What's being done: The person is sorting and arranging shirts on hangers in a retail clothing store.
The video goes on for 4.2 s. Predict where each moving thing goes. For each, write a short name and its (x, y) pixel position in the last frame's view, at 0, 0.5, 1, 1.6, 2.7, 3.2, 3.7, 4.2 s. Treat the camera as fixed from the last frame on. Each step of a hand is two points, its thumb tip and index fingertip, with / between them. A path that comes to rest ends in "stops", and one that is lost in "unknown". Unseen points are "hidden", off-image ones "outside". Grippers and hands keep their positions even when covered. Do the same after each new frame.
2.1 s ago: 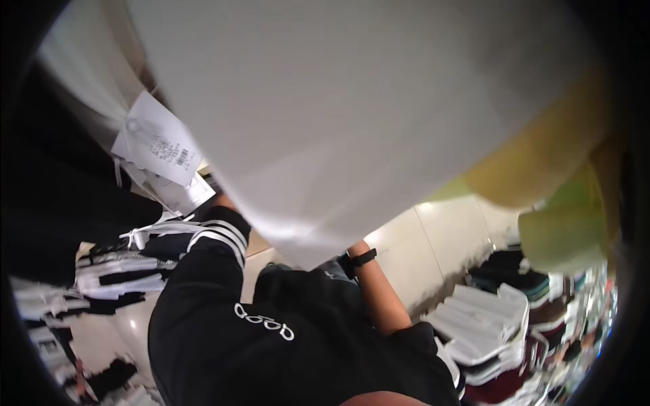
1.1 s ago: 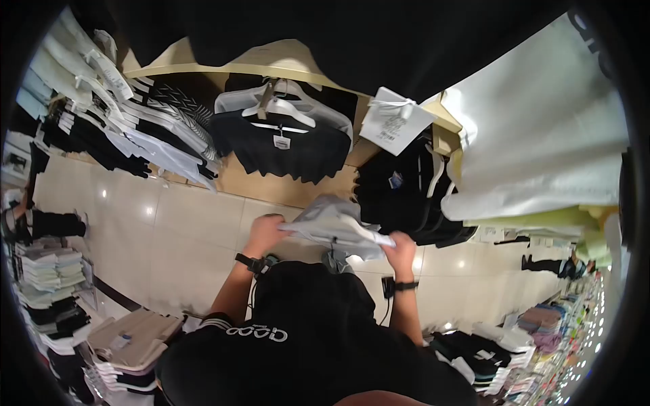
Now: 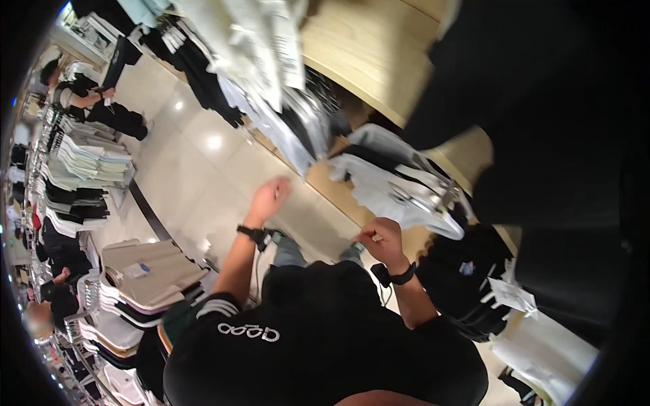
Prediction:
light blue T-shirt on white hanger: (272, 127) (272, 127) (261, 120) (266, 131) (269, 271) (355, 230) (388, 208) (381, 194)
left hand: (288, 189)/(286, 185) (200, 194)/(201, 194) (209, 112)/(209, 106) (228, 85)/(228, 80) (263, 259)/(268, 242) (368, 191)/(366, 174) (370, 178)/(367, 165) (303, 220)/(296, 224)
right hand: (351, 239)/(364, 237) (254, 142)/(262, 139) (257, 111)/(269, 101) (259, 122)/(262, 126) (255, 328)/(253, 330) (380, 286)/(378, 290) (433, 242)/(438, 245) (385, 247)/(391, 241)

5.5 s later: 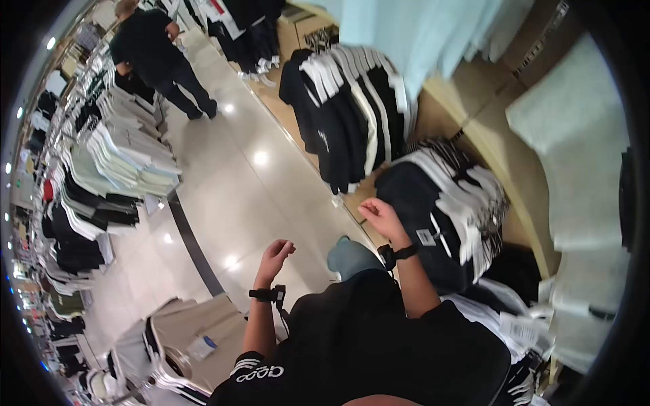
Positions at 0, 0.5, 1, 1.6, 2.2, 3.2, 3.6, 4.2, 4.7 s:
black T-shirt with chest print on white hanger: (317, 127) (320, 138) (327, 155) (331, 211) (349, 323) (466, 336) (473, 328) (480, 325) (480, 325)
left hand: (289, 244)/(292, 246) (288, 90)/(285, 79) (300, 81)/(303, 71) (317, 153)/(317, 141) (379, 328)/(386, 311) (487, 337)/(487, 325) (496, 328)/(502, 319) (404, 340)/(400, 335) (328, 330)/(322, 324)
right hand: (359, 213)/(360, 211) (334, 135)/(347, 125) (326, 133)/(337, 135) (335, 244)/(342, 257) (345, 381)/(342, 388) (495, 376)/(500, 379) (502, 363)/(514, 365) (471, 353)/(472, 352) (420, 316)/(421, 315)

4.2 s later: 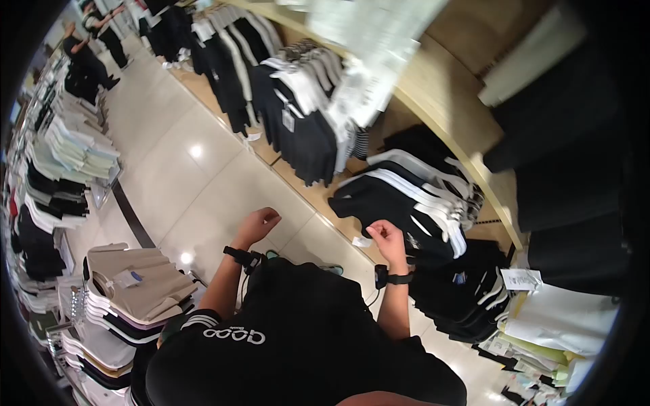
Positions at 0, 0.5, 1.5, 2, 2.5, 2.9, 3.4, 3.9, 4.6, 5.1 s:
black T-shirt with chest print on white hanger: (223, 81) (223, 81) (223, 81) (221, 85) (202, 112) (193, 156) (221, 236) (294, 296) (428, 298) (445, 283)
left hand: (279, 218)/(276, 217) (200, 209)/(199, 209) (171, 61)/(171, 59) (195, 39)/(198, 33) (175, 62)/(174, 55) (165, 98)/(166, 86) (228, 192)/(238, 179) (342, 281)/(355, 272) (455, 274)/(463, 265) (477, 261)/(482, 248)
right hand: (369, 229)/(372, 229) (276, 178)/(281, 180) (206, 50)/(213, 45) (200, 60)/(204, 58) (168, 101)/(172, 103) (149, 195)/(144, 206) (190, 277)/(187, 284) (273, 344)/(269, 353) (444, 330)/(443, 335) (453, 304)/(455, 303)

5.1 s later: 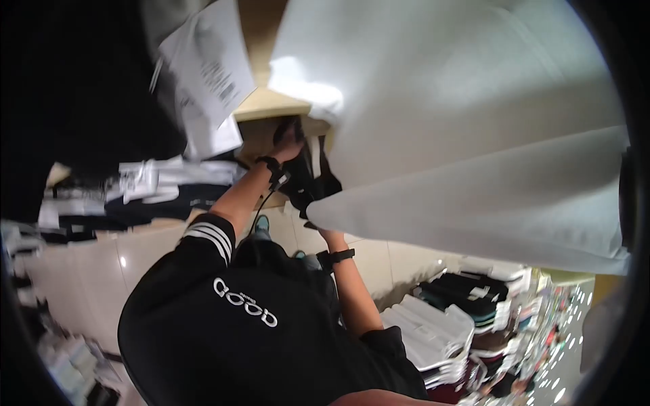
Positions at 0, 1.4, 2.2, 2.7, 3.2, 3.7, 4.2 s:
black T-shirt with chest print on white hanger: (307, 183) (295, 176) stops
left hand: (305, 137)/(298, 119) (163, 344)/(167, 340) (115, 340)/(119, 337) (64, 264)/(67, 261) (46, 224)/(38, 217) (44, 236)/(40, 233) (63, 240)/(58, 239)
right hand: (312, 209)/(316, 205) (189, 307)/(184, 300) (81, 287)/(84, 284) (59, 239)/(61, 235) (65, 234)/(65, 217) (67, 237)/(63, 216) (86, 246)/(94, 244)

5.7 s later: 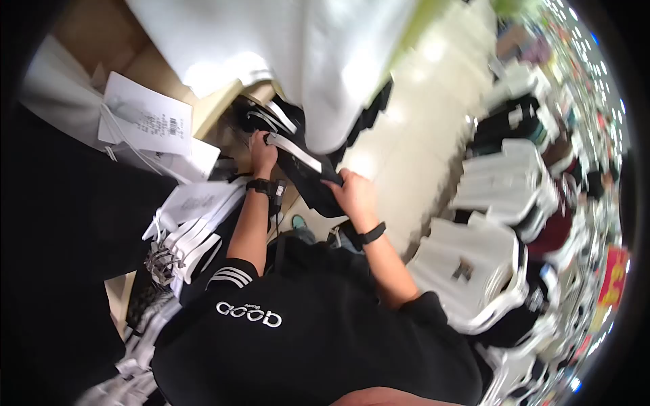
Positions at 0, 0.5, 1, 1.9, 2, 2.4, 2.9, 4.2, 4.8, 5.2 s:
black T-shirt with neck tag on white hanger: (307, 178) (294, 151) (296, 158) stops
black T-shirt with chest print on white hanger: (167, 372) (167, 372) (167, 372) (167, 372) (167, 372) (167, 372) (167, 372) (223, 395) (273, 400) (273, 375)
left hand: (269, 139)/(266, 132) (265, 120)/(255, 111) (292, 264)/(292, 262) (267, 394)/(268, 387) (259, 391)/(261, 384) outside (178, 405)/(178, 403) outside outside (239, 378)/(226, 372)
right hand: (325, 182)/(342, 183) (311, 159)/(318, 151) (302, 187)/(303, 180) (223, 369)/(222, 365) (213, 369)/(212, 366) (178, 395)/(177, 392) (159, 400)/(153, 396) outside (309, 401)/(313, 402) (314, 374)/(317, 375)

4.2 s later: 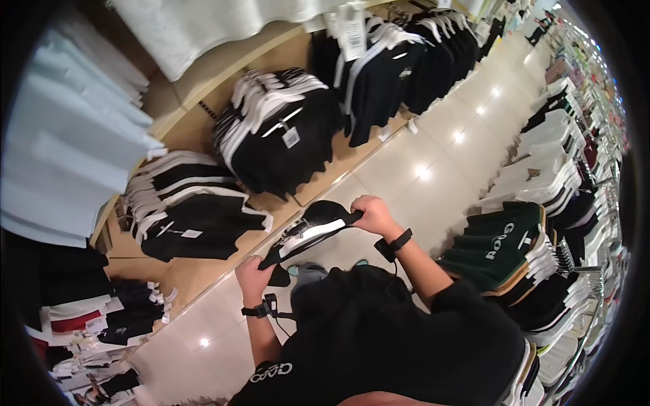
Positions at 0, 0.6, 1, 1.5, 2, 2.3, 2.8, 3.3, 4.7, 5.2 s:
black T-shirt with chest print on white hanger: (310, 233) (395, 213) (416, 175) (435, 108) (398, 76) (393, 78) (403, 80) (408, 75) (400, 86) (400, 86)
left hand: (275, 264)/(262, 265) (387, 183)/(374, 176) (401, 127)/(385, 124) (416, 68)/(417, 54) (398, 41)/(396, 33) (399, 52)/(390, 52) (396, 54)/(385, 57) (398, 60)/(388, 56) (360, 265)/(356, 270) (250, 329)/(251, 316)
right hand: (348, 220)/(356, 213) (452, 202)/(456, 202) (460, 156)/(464, 154) (466, 89)/(463, 85) (429, 47)/(427, 42) (420, 47)/(415, 43) (422, 52)/(419, 48) (422, 44)/(425, 38) (339, 186)/(336, 185) (216, 203)/(221, 205)

